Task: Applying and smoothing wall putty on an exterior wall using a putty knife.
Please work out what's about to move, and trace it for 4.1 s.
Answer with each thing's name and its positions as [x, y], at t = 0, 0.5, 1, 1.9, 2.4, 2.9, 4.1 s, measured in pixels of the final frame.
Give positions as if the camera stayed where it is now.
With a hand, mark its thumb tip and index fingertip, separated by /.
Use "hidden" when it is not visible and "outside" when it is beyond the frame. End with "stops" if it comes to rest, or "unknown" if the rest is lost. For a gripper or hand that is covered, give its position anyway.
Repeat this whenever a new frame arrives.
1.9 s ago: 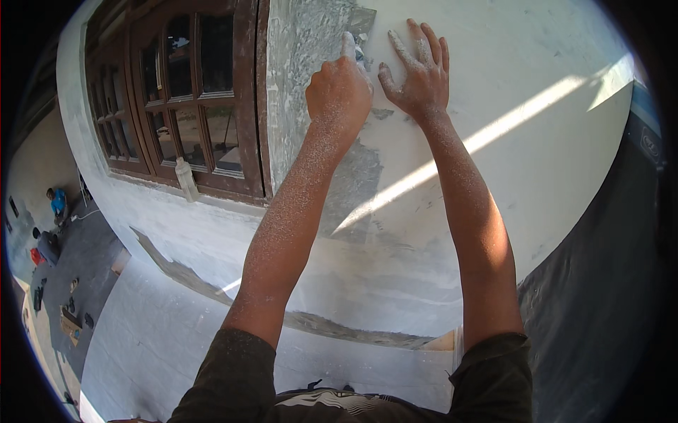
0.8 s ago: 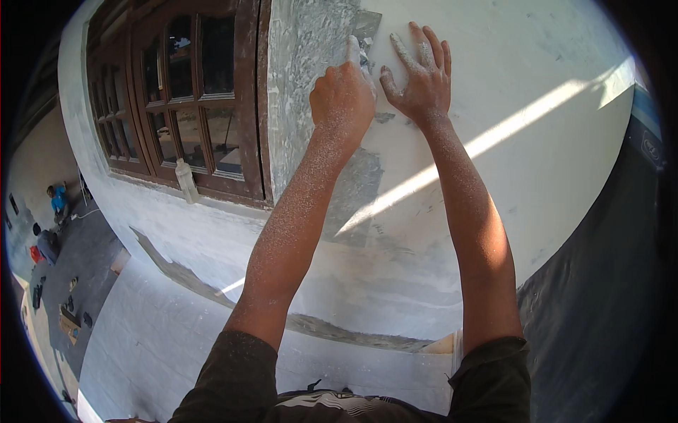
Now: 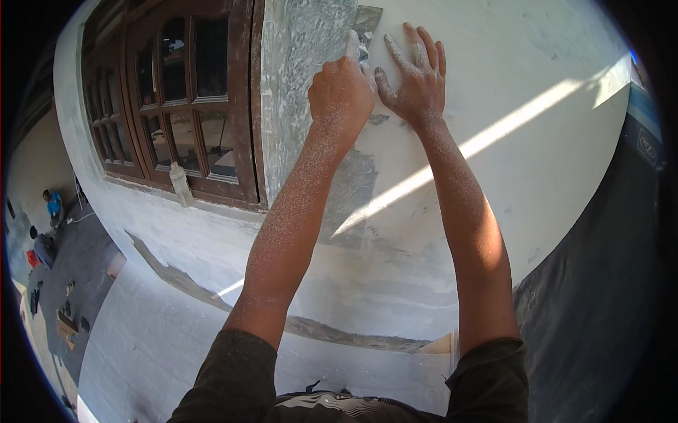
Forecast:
metal putty knife: [363, 42] [362, 26] [361, 39] [367, 48] [365, 39] [363, 25] [364, 25]

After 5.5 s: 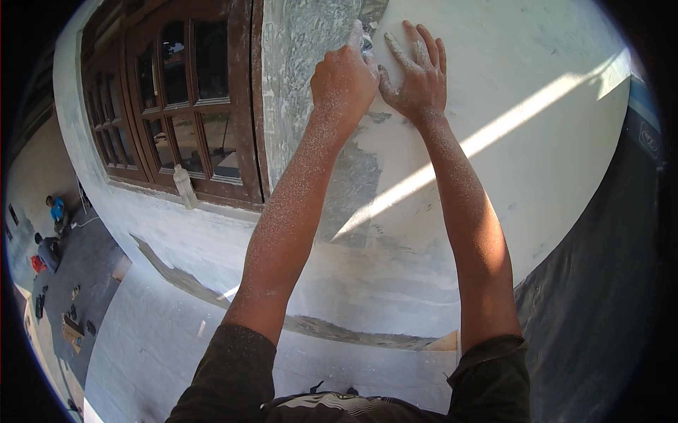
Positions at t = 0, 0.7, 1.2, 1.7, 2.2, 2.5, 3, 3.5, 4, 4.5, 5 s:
metal putty knife: [368, 32] [368, 50] [366, 37] [366, 50] [366, 69] [367, 63] [366, 64] [370, 57] [369, 69] [367, 78] [368, 52]
left hand: [367, 59]/[353, 32] [369, 73]/[355, 45] [368, 66]/[353, 38] [370, 80]/[352, 52] [367, 93]/[352, 67] [367, 88]/[350, 62] [367, 91]/[352, 62] [370, 91]/[354, 59] [369, 99]/[353, 64] [370, 104]/[353, 77] [369, 83]/[352, 52]
right hand: [381, 69]/[387, 39] [382, 69]/[385, 38] [381, 68]/[385, 38] [381, 69]/[384, 38] [382, 69]/[386, 38] [384, 68]/[386, 37] [393, 63]/[393, 35] stops

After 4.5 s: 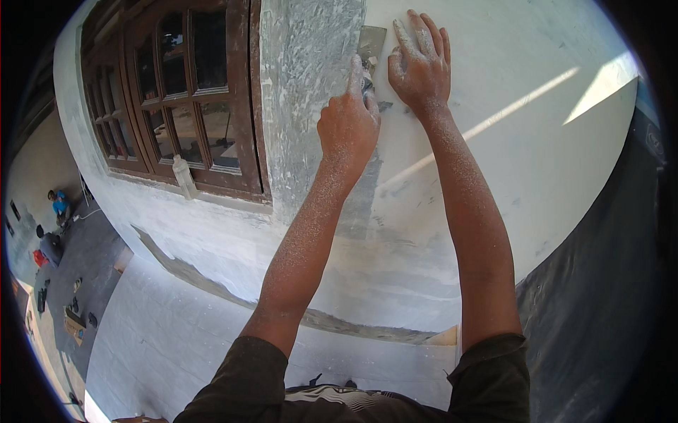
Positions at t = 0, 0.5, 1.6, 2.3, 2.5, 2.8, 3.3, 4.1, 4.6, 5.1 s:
metal putty knife: [368, 66] [368, 38] [371, 22] [371, 22] [373, 23] [371, 11] [370, 26] [366, 39] [365, 31] [357, 27]
left hand: [370, 92]/[352, 65] [369, 70]/[352, 39] [375, 54]/[357, 29] [376, 47]/[358, 21] [377, 47]/[358, 21] [374, 39]/[358, 13] [371, 51]/[355, 23] [367, 61]/[353, 44] [366, 64]/[349, 28] [359, 60]/[342, 27]

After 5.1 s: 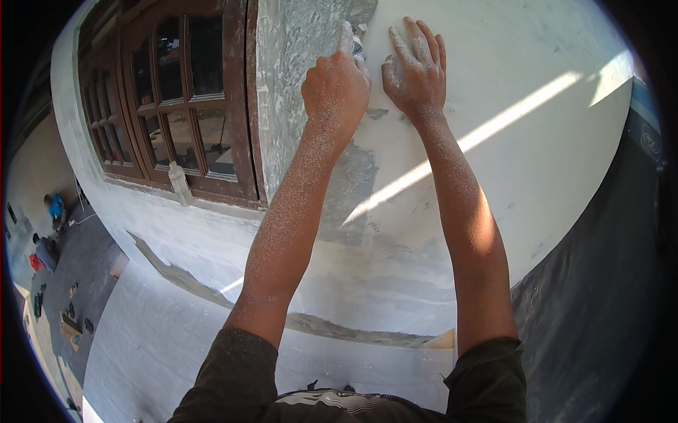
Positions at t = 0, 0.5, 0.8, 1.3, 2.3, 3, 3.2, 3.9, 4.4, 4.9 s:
metal putty knife: [357, 34] [358, 68] [357, 41] [364, 90] [364, 71] [368, 65] [371, 87] [359, 70] [356, 101] [360, 109]
left hand: [359, 67]/[342, 34] [358, 91]/[341, 64] [360, 74]/[342, 45] [364, 119]/[347, 82] [364, 106]/[348, 68] [368, 97]/[349, 65] [369, 116]/[352, 86] [363, 107]/[345, 73] [354, 130]/[337, 92] [357, 136]/[342, 95]

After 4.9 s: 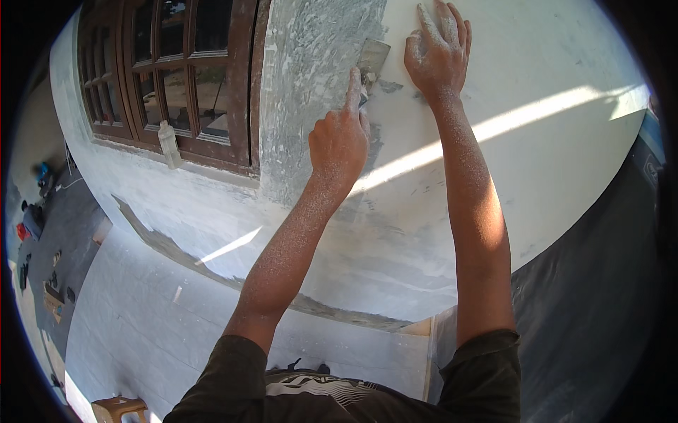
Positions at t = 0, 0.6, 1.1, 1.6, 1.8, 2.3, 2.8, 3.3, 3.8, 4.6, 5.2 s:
metal putty knife: [367, 80] [377, 27] [372, 66] [370, 79] [368, 68] [363, 101] [366, 74] [364, 61] [366, 91] [357, 106] [362, 91]
left hand: [360, 108]/[349, 63] [373, 63]/[360, 21] [363, 92]/[352, 53] [361, 114]/[349, 73] [360, 104]/[350, 59] [357, 133]/[346, 89] [358, 112]/[346, 70] [360, 102]/[349, 57] [359, 122]/[348, 80] [352, 134]/[341, 94] [357, 126]/[345, 85]
right hand: [418, 36]/[425, 6] [414, 34]/[416, 7] [415, 34]/[418, 7] [418, 36]/[427, 5] [417, 37]/[424, 6] [416, 36]/[426, 6] [403, 70]/[406, 38] [397, 80]/[406, 50] unknown

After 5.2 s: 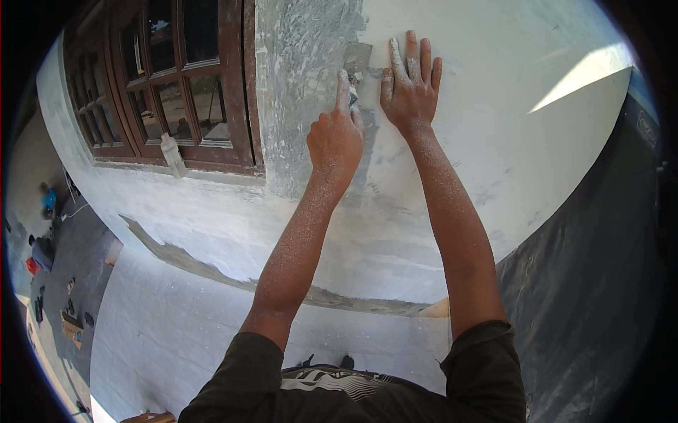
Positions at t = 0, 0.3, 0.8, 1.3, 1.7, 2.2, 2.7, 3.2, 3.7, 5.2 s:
metal putty knife: [354, 80] [351, 73] [363, 58] [364, 55] [369, 66] [391, 78] [369, 101] [371, 77] [365, 95] [378, 64]
left hand: [353, 114]/[337, 77] [351, 108]/[335, 73] [362, 96]/[345, 55] [364, 89]/[347, 48] [369, 102]/[343, 55] [348, 44]/[360, 8] [347, 46]/[358, 9] unknown

